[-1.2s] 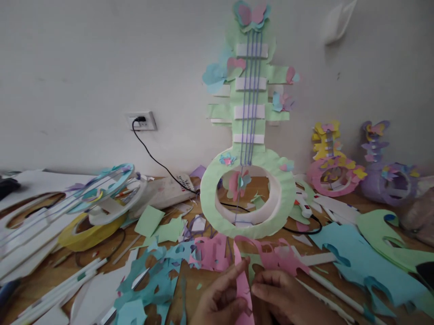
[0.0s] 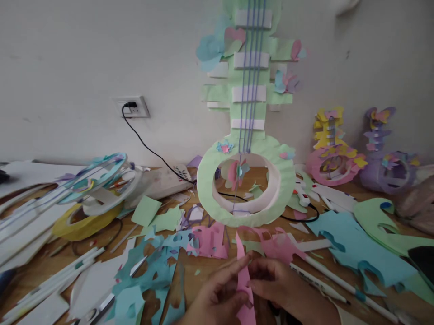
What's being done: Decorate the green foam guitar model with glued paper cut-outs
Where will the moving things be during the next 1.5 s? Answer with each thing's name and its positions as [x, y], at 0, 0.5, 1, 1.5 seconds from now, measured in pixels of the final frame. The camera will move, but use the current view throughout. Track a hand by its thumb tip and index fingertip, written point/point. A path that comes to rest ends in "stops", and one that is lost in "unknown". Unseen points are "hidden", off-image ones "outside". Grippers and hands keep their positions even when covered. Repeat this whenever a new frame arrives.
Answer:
left hand: [251, 298]/[248, 258] [245, 284]/[241, 248] [243, 283]/[238, 248] [242, 284]/[241, 251]
right hand: [248, 286]/[248, 285] [247, 281]/[250, 285] [247, 277]/[249, 280] [247, 272]/[243, 281]

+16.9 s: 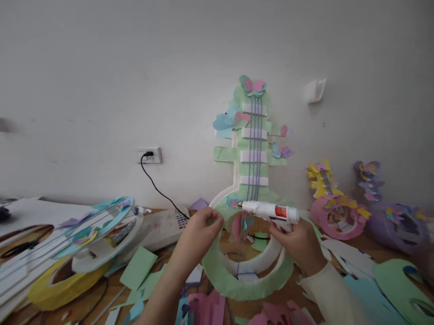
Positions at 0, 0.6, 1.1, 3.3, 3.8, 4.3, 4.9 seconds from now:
left hand: [222, 219]/[220, 227] [223, 219]/[220, 227] [224, 218]/[221, 227] [229, 204]/[230, 207] stops
right hand: [274, 221]/[274, 225] [275, 221]/[271, 218] [276, 222]/[268, 213] unknown

